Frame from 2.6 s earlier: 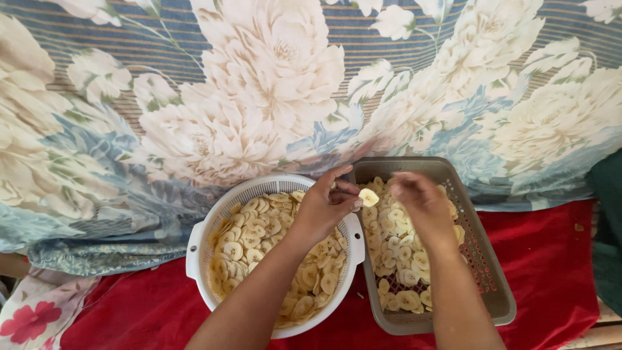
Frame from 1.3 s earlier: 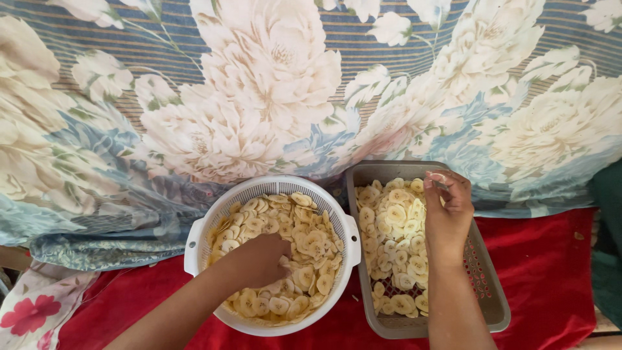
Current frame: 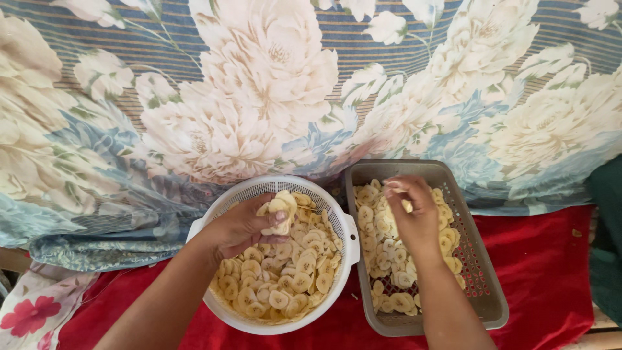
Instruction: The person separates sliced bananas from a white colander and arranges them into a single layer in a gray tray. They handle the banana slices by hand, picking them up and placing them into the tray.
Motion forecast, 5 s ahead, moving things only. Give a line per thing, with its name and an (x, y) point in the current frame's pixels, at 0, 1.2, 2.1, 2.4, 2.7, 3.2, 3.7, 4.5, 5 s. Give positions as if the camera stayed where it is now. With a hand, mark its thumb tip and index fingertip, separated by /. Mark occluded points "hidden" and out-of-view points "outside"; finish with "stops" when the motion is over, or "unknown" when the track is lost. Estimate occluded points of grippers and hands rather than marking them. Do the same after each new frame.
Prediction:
bunch of banana slices: (280, 212) (326, 171) (323, 175) (311, 168) (322, 171) (324, 170) (328, 171) (331, 175) (334, 176)
left hand: (284, 211)/(285, 199) (327, 181)/(332, 153) (320, 181)/(326, 155) (310, 171)/(311, 149) (323, 188)/(322, 153) (334, 193)/(327, 154) (336, 190)/(328, 156) (339, 189)/(335, 156) (339, 188)/(338, 158)
right hand: (387, 192)/(388, 184) (337, 205)/(335, 183) (362, 182)/(360, 177) (336, 212)/(333, 202) (339, 198)/(339, 188) (342, 198)/(341, 183) (412, 166)/(411, 158) (351, 201)/(350, 185) (361, 190)/(358, 183)

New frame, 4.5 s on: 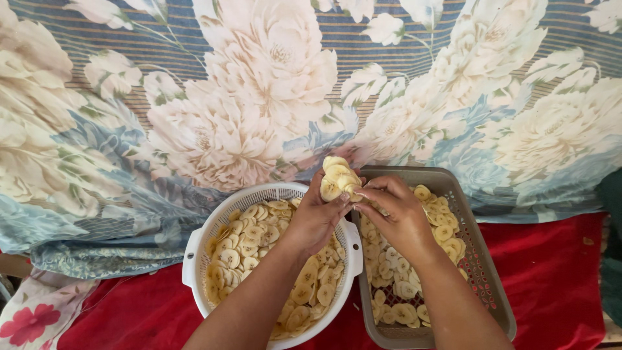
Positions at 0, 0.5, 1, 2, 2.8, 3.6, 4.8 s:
left hand: (347, 194)/(343, 161) (347, 193)/(346, 163) (338, 189)/(341, 167) (337, 191)/(343, 169) (330, 183)/(338, 165) (340, 190)/(347, 173) (341, 191)/(348, 175)
right hand: (359, 207)/(359, 190) (369, 195)/(366, 189) (432, 169)/(437, 168) (415, 174)/(414, 177) (358, 218)/(353, 214) (358, 209)/(359, 189) (357, 203)/(358, 187)

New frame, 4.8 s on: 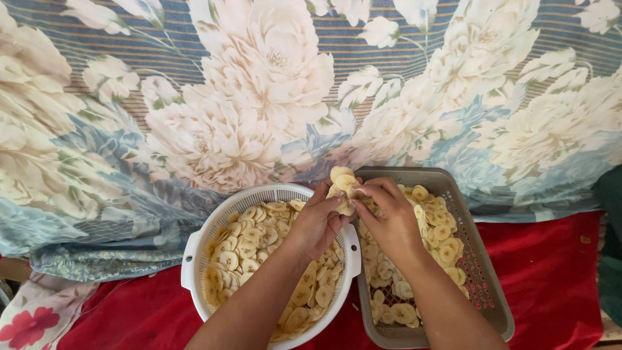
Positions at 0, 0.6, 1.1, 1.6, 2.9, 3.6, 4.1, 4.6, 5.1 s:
bunch of banana slices: (343, 188) (343, 192) (342, 195) (342, 195) (355, 200) (349, 196) stops
left hand: (340, 193)/(347, 177) (340, 189)/(347, 180) (339, 193)/(346, 180) (333, 190)/(343, 177) (360, 215)/(357, 187) (341, 199)/(350, 179) (345, 195)/(352, 183) (344, 196)/(352, 182) (349, 202)/(352, 184)
right hand: (355, 204)/(356, 189) (356, 202)/(359, 191) (358, 203)/(361, 193) (410, 176)/(411, 179) (368, 202)/(371, 187) (397, 184)/(404, 181) (356, 204)/(358, 192) (367, 200)/(368, 193) (363, 205)/(362, 189)

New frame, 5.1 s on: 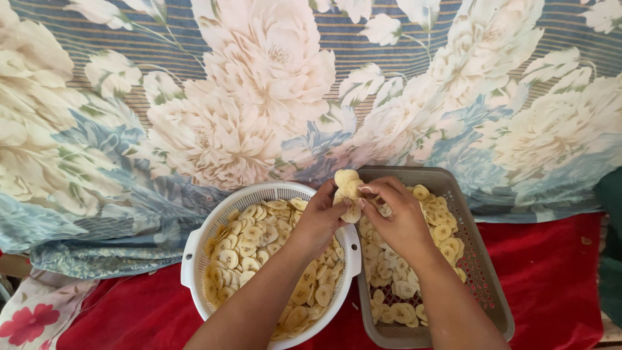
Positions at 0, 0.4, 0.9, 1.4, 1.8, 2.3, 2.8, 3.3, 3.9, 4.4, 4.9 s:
left hand: (349, 201)/(352, 183) (349, 198)/(349, 179) (352, 198)/(352, 183) (357, 204)/(353, 185) (359, 209)/(353, 186) (355, 205)/(354, 186) (356, 207)/(354, 188) (352, 203)/(355, 182) (356, 210)/(363, 188) (356, 211)/(362, 192) (353, 203)/(356, 183)
right hand: (363, 203)/(363, 188) (362, 207)/(361, 190) (368, 208)/(362, 194) (370, 205)/(369, 196) (368, 205)/(368, 197) (363, 209)/(365, 198) (376, 195)/(381, 188) (387, 194)/(387, 180) (367, 207)/(375, 193) (368, 210)/(377, 196) (379, 201)/(382, 186)

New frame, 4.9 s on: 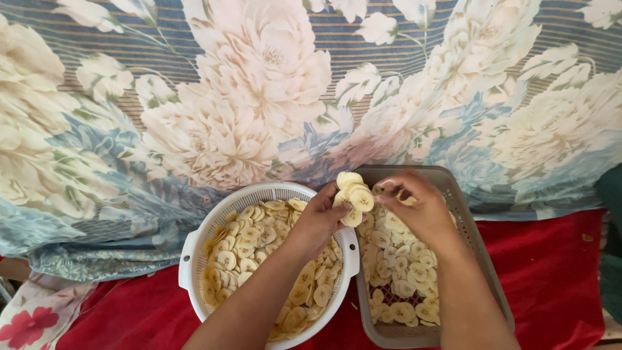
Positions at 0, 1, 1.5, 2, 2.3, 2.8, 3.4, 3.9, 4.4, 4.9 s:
bunch of banana slices: (354, 197) (347, 190) (348, 193) (353, 191) (356, 193) (353, 195) (352, 191) (358, 195) (348, 196) (332, 191)
left hand: (351, 203)/(354, 183) (345, 197)/(347, 176) (347, 196)/(351, 180) (355, 206)/(359, 184) (358, 207)/(360, 181) (350, 197)/(355, 184) (350, 200)/(355, 185) (358, 210)/(363, 188) (357, 206)/(356, 188) (331, 188)/(336, 177)
right hand: (377, 201)/(379, 186) (368, 203)/(372, 200) (370, 209)/(366, 193) (362, 198)/(369, 191) (364, 201)/(370, 191) (370, 199)/(369, 184) (377, 189)/(379, 184) (367, 197)/(373, 186) (365, 201)/(364, 189) (389, 189)/(388, 179)

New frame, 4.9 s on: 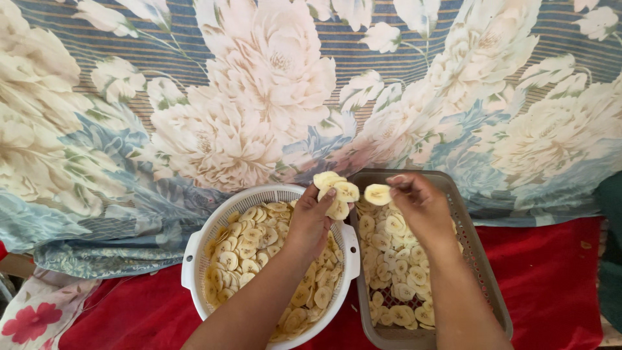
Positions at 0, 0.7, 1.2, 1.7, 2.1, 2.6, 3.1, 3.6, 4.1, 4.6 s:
bunch of banana slices: (335, 193) (348, 203) (347, 206) (351, 208) (349, 206) (352, 206) (349, 199) (352, 205) stops
left hand: (334, 190)/(339, 180) (341, 201)/(352, 189) (340, 196)/(354, 192) (357, 215)/(363, 200) (344, 209)/(356, 189) (352, 219)/(360, 194) (346, 215)/(355, 181) (347, 201)/(361, 191) (344, 200)/(357, 196) (346, 200)/(352, 201)
right hand: (391, 193)/(390, 183) (396, 188)/(395, 181) (365, 213)/(357, 197) (371, 207)/(367, 199) (413, 176)/(417, 167) (359, 216)/(360, 207) (407, 177)/(407, 174) (367, 208)/(359, 195) (370, 201)/(369, 195) (365, 211)/(366, 196)

